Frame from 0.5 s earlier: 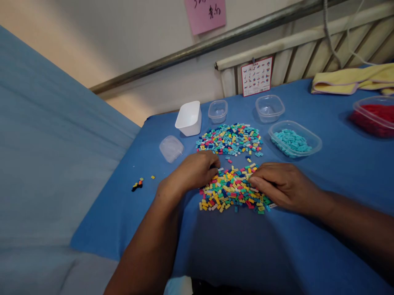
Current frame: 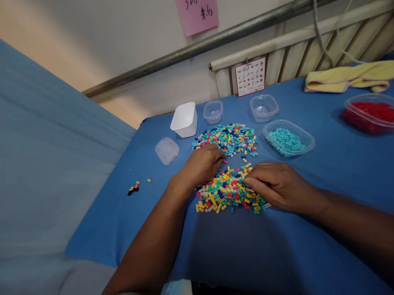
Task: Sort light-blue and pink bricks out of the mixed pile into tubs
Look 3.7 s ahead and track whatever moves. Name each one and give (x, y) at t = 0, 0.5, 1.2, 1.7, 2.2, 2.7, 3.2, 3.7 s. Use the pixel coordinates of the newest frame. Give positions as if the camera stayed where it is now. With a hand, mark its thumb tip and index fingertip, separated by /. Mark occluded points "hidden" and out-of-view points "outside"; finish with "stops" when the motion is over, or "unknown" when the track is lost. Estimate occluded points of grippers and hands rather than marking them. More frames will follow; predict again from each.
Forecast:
left hand: (221, 161)/(225, 160) (239, 150)/(243, 150) (253, 148)/(255, 150) (263, 143)/(265, 142) (243, 132)/(240, 137) (231, 182)/(234, 170) (246, 212)/(247, 179) (249, 207)/(238, 172)
right hand: (247, 183)/(252, 191) (242, 200)/(244, 201) (242, 204)/(245, 204) (241, 218)/(247, 215) (250, 187)/(248, 186) (248, 173)/(244, 167) (251, 168)/(249, 167) (250, 170)/(250, 169)

